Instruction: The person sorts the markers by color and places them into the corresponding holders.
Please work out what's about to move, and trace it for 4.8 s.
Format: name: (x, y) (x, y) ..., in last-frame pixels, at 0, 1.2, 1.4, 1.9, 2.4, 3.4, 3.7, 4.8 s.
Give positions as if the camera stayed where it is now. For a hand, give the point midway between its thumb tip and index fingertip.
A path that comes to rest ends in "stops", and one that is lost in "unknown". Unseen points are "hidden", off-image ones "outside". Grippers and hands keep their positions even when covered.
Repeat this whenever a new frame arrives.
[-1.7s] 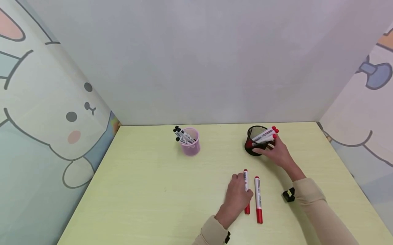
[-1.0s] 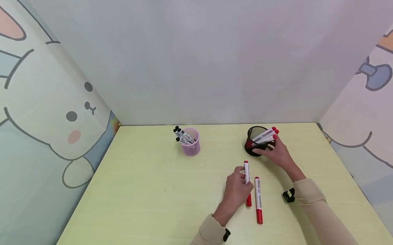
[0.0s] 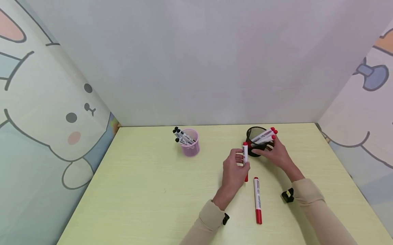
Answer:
white marker with red cap: (246, 161) (249, 135) (250, 131) (254, 127) (259, 125) (263, 138) stops
left hand: (249, 158) (252, 134) (253, 131) (258, 125) (263, 125) (266, 137) (266, 139) (262, 140)

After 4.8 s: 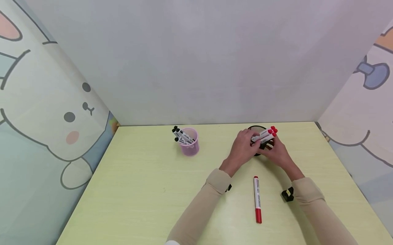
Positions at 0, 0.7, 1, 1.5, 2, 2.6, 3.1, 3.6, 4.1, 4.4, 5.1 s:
white marker with red cap: (257, 199) (257, 199) (257, 199) (257, 199) (257, 199) (257, 199) (257, 199) (255, 198) (254, 195) (254, 191) (253, 178)
left hand: (262, 139) (260, 147) (259, 151) (260, 162) (259, 173) (258, 187) (260, 192) (258, 192) (259, 190) (258, 185) (257, 172)

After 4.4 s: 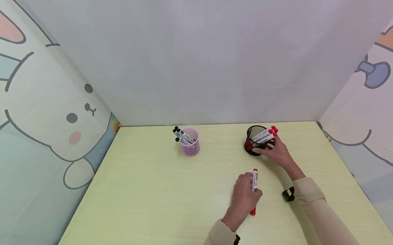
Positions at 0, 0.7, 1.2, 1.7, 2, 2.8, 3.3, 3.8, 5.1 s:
white marker with red cap: (254, 191) (253, 177) (252, 166) (249, 154) (249, 148) (247, 136) (248, 130) (254, 125) (258, 132)
left hand: (259, 185) (257, 172) (256, 162) (253, 153) (253, 146) (252, 133) (254, 126) (260, 123) (263, 131)

